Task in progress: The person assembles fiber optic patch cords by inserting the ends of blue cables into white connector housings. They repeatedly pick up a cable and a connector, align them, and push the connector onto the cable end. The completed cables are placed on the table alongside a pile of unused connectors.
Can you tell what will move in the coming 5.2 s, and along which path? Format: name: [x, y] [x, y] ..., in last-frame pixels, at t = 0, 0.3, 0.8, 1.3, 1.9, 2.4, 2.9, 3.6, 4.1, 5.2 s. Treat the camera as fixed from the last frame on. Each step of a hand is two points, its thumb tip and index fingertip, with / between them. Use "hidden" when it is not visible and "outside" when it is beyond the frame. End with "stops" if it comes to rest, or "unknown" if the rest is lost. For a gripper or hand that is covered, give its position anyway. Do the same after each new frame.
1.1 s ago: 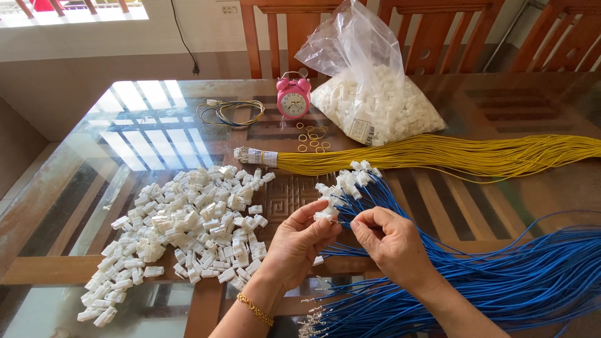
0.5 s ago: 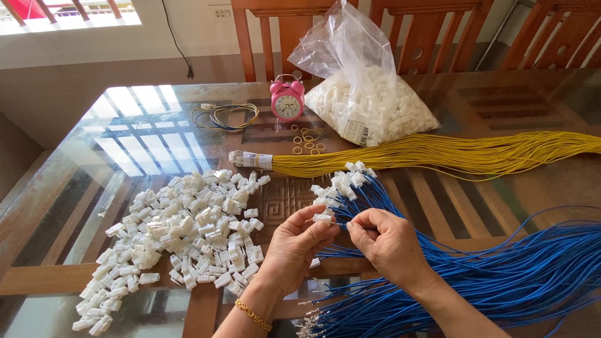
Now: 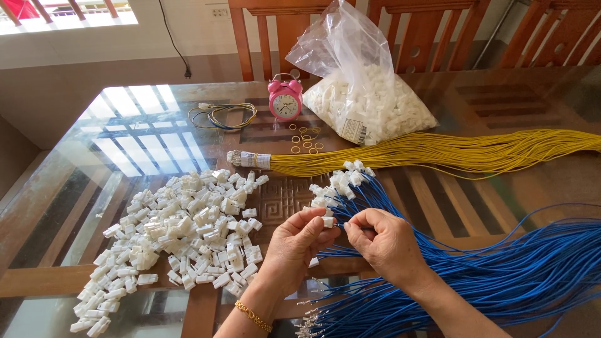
white connector housing: hidden hidden hidden hidden [291, 206] [322, 220] [323, 218] [326, 228] [328, 230] hidden
blue cable: hidden hidden hidden [335, 290] [341, 231] [346, 224] [349, 221] [347, 232] [345, 231] hidden
left hand: [321, 221]/[325, 212] [327, 225]/[328, 217] [280, 201]/[272, 179] [255, 231]/[256, 230] [290, 206]/[293, 209] [319, 223]/[324, 210] [315, 225]/[321, 211] [325, 230]/[329, 219] [329, 234]/[332, 221] [264, 242]/[264, 234]
right hand: [347, 228]/[348, 234] [345, 230]/[348, 238] [359, 214]/[362, 190] [338, 291]/[346, 286] [346, 232]/[347, 242] [352, 224]/[353, 230] [355, 222]/[360, 234] [353, 232]/[359, 245] [351, 229]/[352, 240] [339, 292]/[347, 288]

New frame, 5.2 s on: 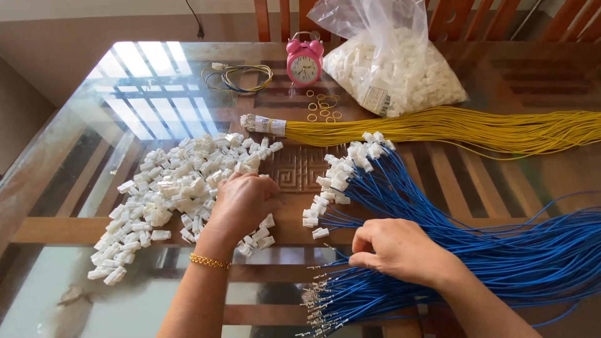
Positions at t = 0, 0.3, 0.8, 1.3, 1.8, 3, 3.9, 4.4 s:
blue cable: [346, 258] [343, 254] [351, 230] [353, 225] [364, 208] [364, 204] [359, 211] [365, 207]
left hand: [277, 207]/[277, 200] [278, 229]/[265, 213] [267, 221]/[271, 214] [281, 264]/[279, 254] [327, 201]/[337, 187] [327, 198]/[347, 202] [334, 201]/[350, 204] [329, 199]/[350, 203]
right hand: [351, 262]/[359, 258] [349, 256]/[358, 260] [357, 235]/[360, 238] [359, 225]/[354, 227] [374, 210]/[368, 214] [371, 207]/[371, 213] [366, 213]/[367, 224] [374, 207]/[376, 222]

